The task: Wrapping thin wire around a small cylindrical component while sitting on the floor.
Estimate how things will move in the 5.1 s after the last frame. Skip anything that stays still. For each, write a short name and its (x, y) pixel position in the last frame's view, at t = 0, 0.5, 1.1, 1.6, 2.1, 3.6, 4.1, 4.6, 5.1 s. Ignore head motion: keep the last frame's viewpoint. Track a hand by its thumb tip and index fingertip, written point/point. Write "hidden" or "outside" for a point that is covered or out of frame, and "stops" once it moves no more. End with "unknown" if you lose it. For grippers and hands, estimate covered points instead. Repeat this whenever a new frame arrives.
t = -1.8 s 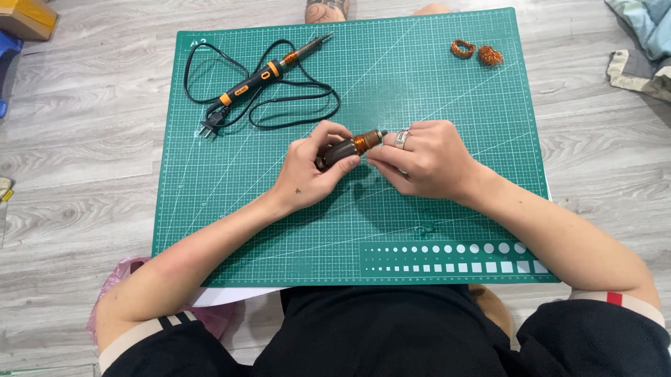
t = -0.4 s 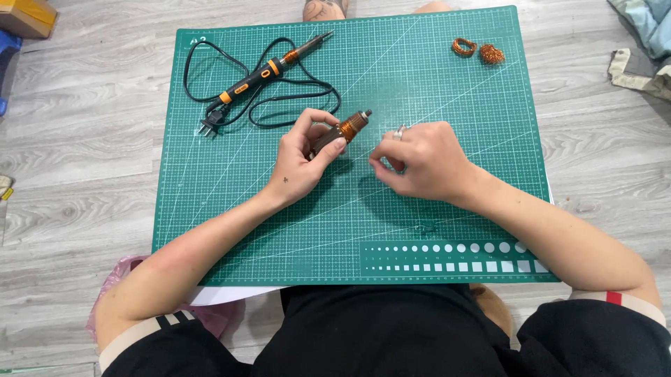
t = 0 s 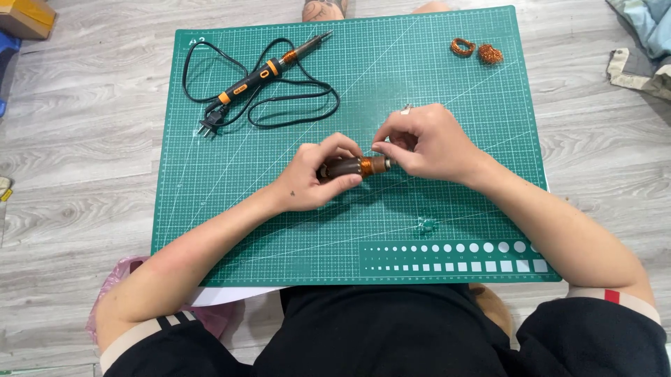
dark cylindrical motor armature with copper windings: (354, 167) (348, 150) (326, 118) (331, 127) (353, 161) (349, 149) (356, 168) (355, 163) (352, 158)
left hand: (360, 175)/(360, 155) (355, 159)/(349, 140) (320, 121)/(320, 109) (323, 126)/(328, 113) (361, 167)/(366, 136) (356, 156)/(356, 138) (362, 177)/(365, 157) (362, 172)/(358, 150) (356, 164)/(356, 145)
right hand: (381, 142)/(379, 145) (371, 151)/(380, 159) (368, 158)/(362, 163) (385, 136)/(365, 145) (376, 150)/(372, 154) (369, 156)/(379, 158) (382, 151)/(378, 157) (374, 160)/(380, 167) (387, 154)/(380, 160)

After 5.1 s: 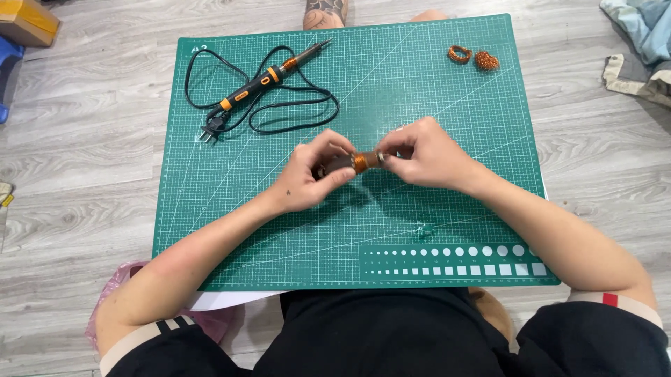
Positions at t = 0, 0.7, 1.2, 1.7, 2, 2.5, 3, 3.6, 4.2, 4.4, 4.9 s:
dark cylindrical motor armature with copper windings: (349, 163) (347, 154) (359, 173) (356, 165) (347, 152) (339, 143) (334, 139) (349, 156) (337, 141) (350, 170) (345, 153)
left hand: (354, 169)/(353, 151) (353, 160)/(347, 144) (362, 183)/(360, 163) (360, 174)/(362, 153) (354, 162)/(345, 141) (342, 146)/(336, 134) (335, 141)/(333, 127) (354, 165)/(347, 147) (338, 143)/(336, 131) (355, 175)/(356, 161) (352, 160)/(345, 144)
right hand: (384, 159)/(377, 165) (374, 161)/(375, 167) (381, 159)/(378, 162) (376, 153)/(383, 158) (373, 159)/(378, 163) (375, 163)/(380, 167) (376, 164)/(378, 170) (376, 157)/(382, 159) (376, 155)/(385, 167) (383, 140)/(393, 149) (376, 162)/(380, 167)

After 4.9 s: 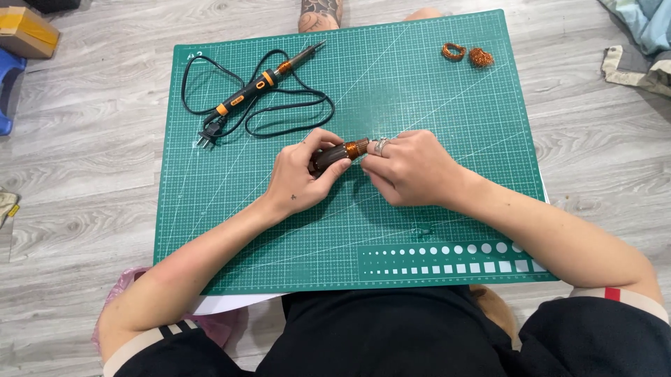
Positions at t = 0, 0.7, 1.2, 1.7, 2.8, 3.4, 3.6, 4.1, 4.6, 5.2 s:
dark cylindrical motor armature with copper windings: (340, 154) (355, 179) (341, 152) (328, 146) (325, 142) stops
small copper wire coil: hidden hidden hidden hidden (366, 159) (372, 161) (381, 155) (384, 155) (381, 149) (380, 160)
left hand: (347, 160)/(340, 145) (360, 186)/(361, 168) (342, 158)/(338, 144) (344, 147)/(343, 150) (338, 141)/(339, 148) stops
right hand: (370, 162)/(375, 167) (374, 155)/(381, 162) (372, 168)/(379, 171) (364, 159)/(358, 160) (367, 172)/(357, 154) (359, 168)/(355, 163) (365, 164)/(365, 160) (367, 157)/(359, 164) (361, 161)/(355, 161) (363, 177)/(357, 174)

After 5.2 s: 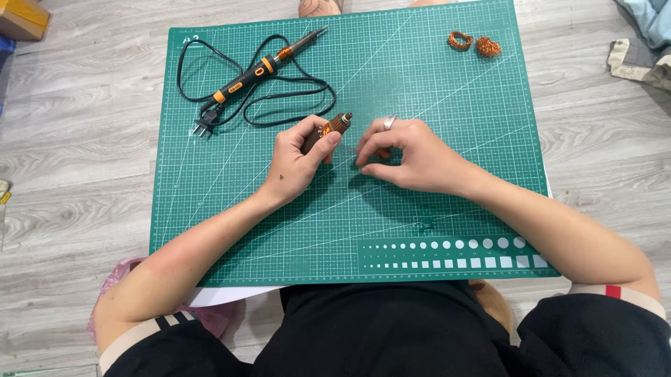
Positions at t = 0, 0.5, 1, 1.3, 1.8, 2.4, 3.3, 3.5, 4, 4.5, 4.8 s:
dark cylindrical motor armature with copper windings: (325, 132) (326, 133) (319, 125) (318, 124) (318, 127) (326, 136) (338, 142) (327, 133) (315, 122) (324, 107) (315, 107)
small copper wire coil: (384, 153) (359, 167) (370, 152) (374, 143) (377, 137) hidden hidden hidden hidden (421, 135) (438, 87)
left hand: (339, 131)/(339, 140) (340, 132)/(340, 142) (329, 124)/(334, 134) (327, 123)/(332, 132) (332, 127)/(333, 131) (345, 137)/(339, 136) (353, 143)/(341, 142) (344, 131)/(337, 136) (330, 121)/(329, 127) (332, 101)/(335, 112) (318, 101)/(323, 111)
right hand: (366, 170)/(360, 167) (360, 176)/(354, 166) (369, 163)/(361, 148) (371, 153)/(367, 135) (373, 144)/(373, 131) (363, 182)/(361, 183) (380, 127)/(382, 119) (398, 101)/(393, 103) (392, 139)/(384, 142) (422, 141)/(409, 135) (426, 98)/(419, 88)

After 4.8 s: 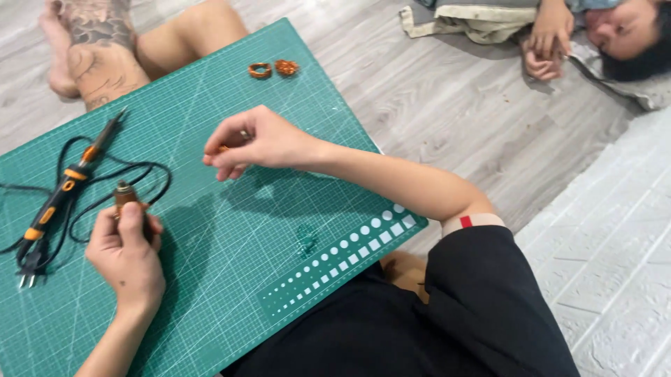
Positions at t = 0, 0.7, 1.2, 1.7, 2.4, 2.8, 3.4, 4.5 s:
dark cylindrical motor armature with copper windings: (128, 212) (148, 193) (195, 200) (187, 229) (183, 251) (172, 249) (161, 246) (177, 250)
small copper wire coil: (223, 152) (253, 167) (272, 177) hidden hidden hidden hidden hidden
left hand: (127, 205)/(141, 210) (154, 184)/(166, 188) (213, 194)/(213, 199) (206, 229)/(193, 224) (191, 258)/(175, 238) (184, 257)/(167, 240) (173, 251)/(164, 245) (187, 258)/(171, 241)
right hand: (216, 166)/(208, 159) (281, 152)/(249, 157) (283, 176)/(231, 168) (220, 221)/(215, 224) (180, 247)/(182, 245) (183, 246)/(182, 252) (190, 237)/(175, 250) (180, 253)/(192, 250)

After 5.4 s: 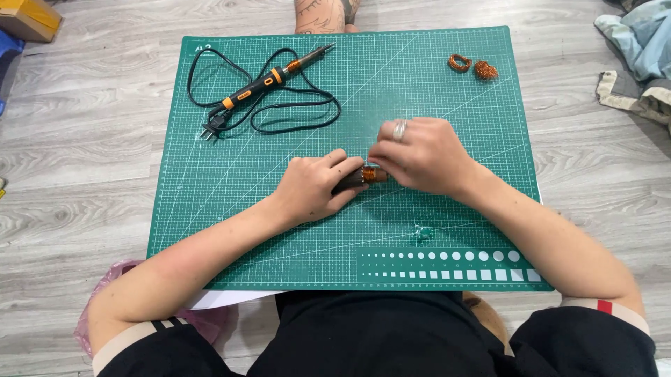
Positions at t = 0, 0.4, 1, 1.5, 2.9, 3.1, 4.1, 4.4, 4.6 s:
dark cylindrical motor armature with copper windings: (359, 177) (348, 156) (333, 150) (333, 148) (333, 140) (336, 144) (339, 146) stops
small copper wire coil: hidden hidden (369, 163) (364, 156) (385, 161) stops
left hand: (360, 186)/(361, 164) (356, 167)/(347, 151) (350, 151)/(343, 165) (347, 151)/(343, 166) (347, 142)/(339, 155) (350, 145)/(342, 156) (352, 148)/(345, 158) (356, 148)/(346, 158) (358, 151)/(349, 160)
right hand: (372, 150)/(383, 154) (365, 164)/(370, 170) (362, 166)/(361, 163) (362, 172)/(369, 120) (371, 151)/(358, 145) (374, 155)/(358, 151) (361, 162)/(367, 151) (369, 148)/(367, 153) (370, 158)/(364, 159)

